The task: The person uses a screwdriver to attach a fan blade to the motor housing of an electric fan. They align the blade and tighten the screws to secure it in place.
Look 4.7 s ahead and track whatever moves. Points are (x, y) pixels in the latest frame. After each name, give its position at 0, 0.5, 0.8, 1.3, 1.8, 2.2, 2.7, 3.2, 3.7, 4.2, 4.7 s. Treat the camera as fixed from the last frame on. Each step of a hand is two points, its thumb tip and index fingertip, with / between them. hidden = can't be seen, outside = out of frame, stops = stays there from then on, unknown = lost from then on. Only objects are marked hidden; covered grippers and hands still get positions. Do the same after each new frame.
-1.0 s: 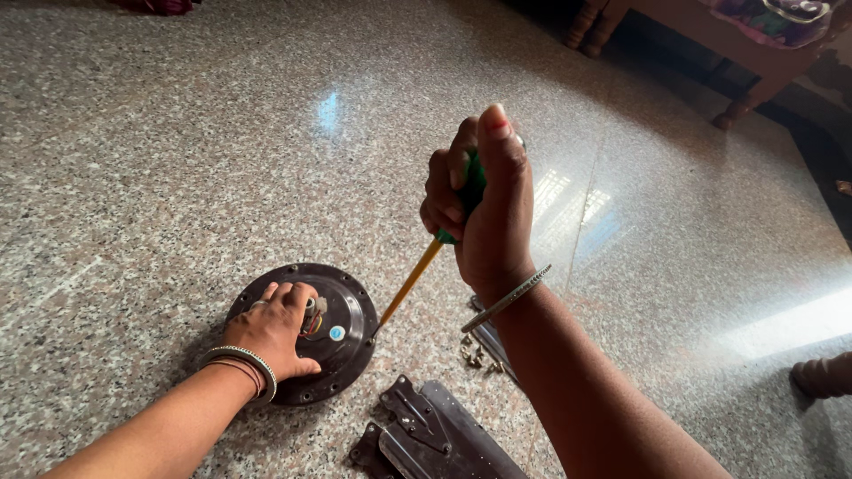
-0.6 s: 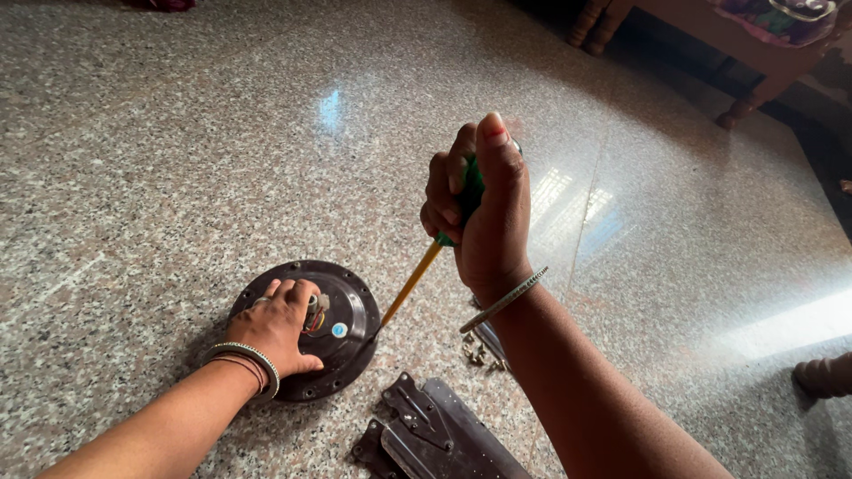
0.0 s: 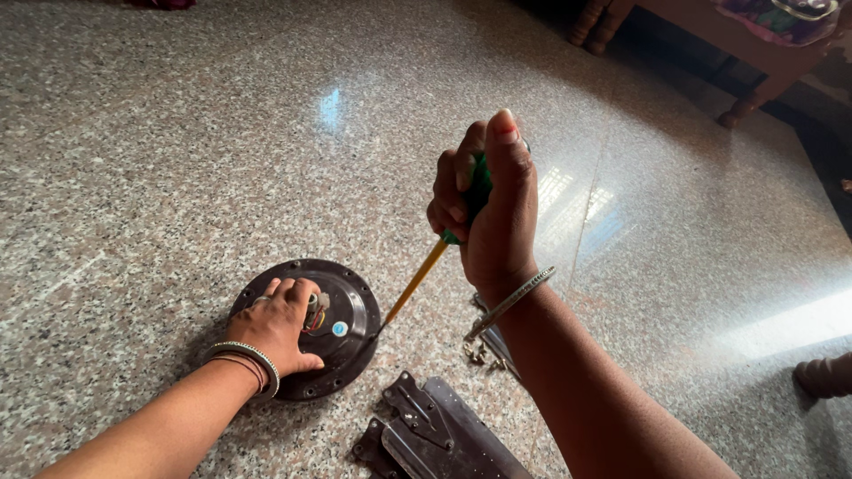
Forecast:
green-handled screwdriver with yellow shaft: (453, 233) (452, 234) (451, 233) (450, 233) (447, 235) (442, 236) (469, 243) (474, 240) (473, 240) (471, 240) (455, 240)
right hand: (513, 121)/(470, 179) (515, 123)/(469, 177) (517, 120)/(470, 176) (518, 120)/(469, 177) (514, 126)/(465, 179) (499, 128)/(455, 181) (508, 169)/(478, 204) (521, 167)/(493, 219) (522, 167)/(490, 214) (521, 164)/(490, 213) (476, 161)/(462, 220)

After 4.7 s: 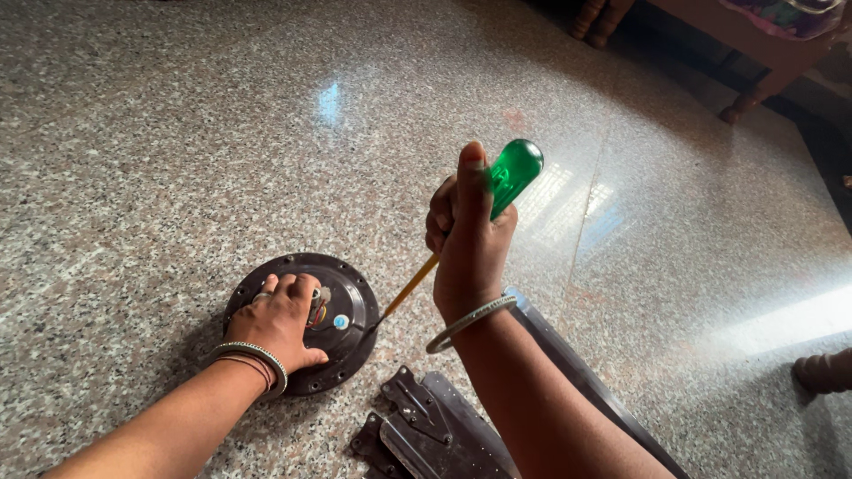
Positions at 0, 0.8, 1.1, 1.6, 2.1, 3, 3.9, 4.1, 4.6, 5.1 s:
green-handled screwdriver with yellow shaft: (455, 237) (452, 212) (449, 230) (425, 228) (442, 220) (421, 218) (434, 220) (429, 217) (447, 226) (436, 214)
right hand: (478, 157)/(462, 217) (435, 162)/(443, 186) (433, 179)/(431, 220) (389, 223)/(421, 243) (413, 193)/(433, 188) (394, 214)/(428, 209) (407, 227)/(445, 196) (418, 224)/(440, 209) (416, 220)/(431, 199) (422, 217)/(446, 203)

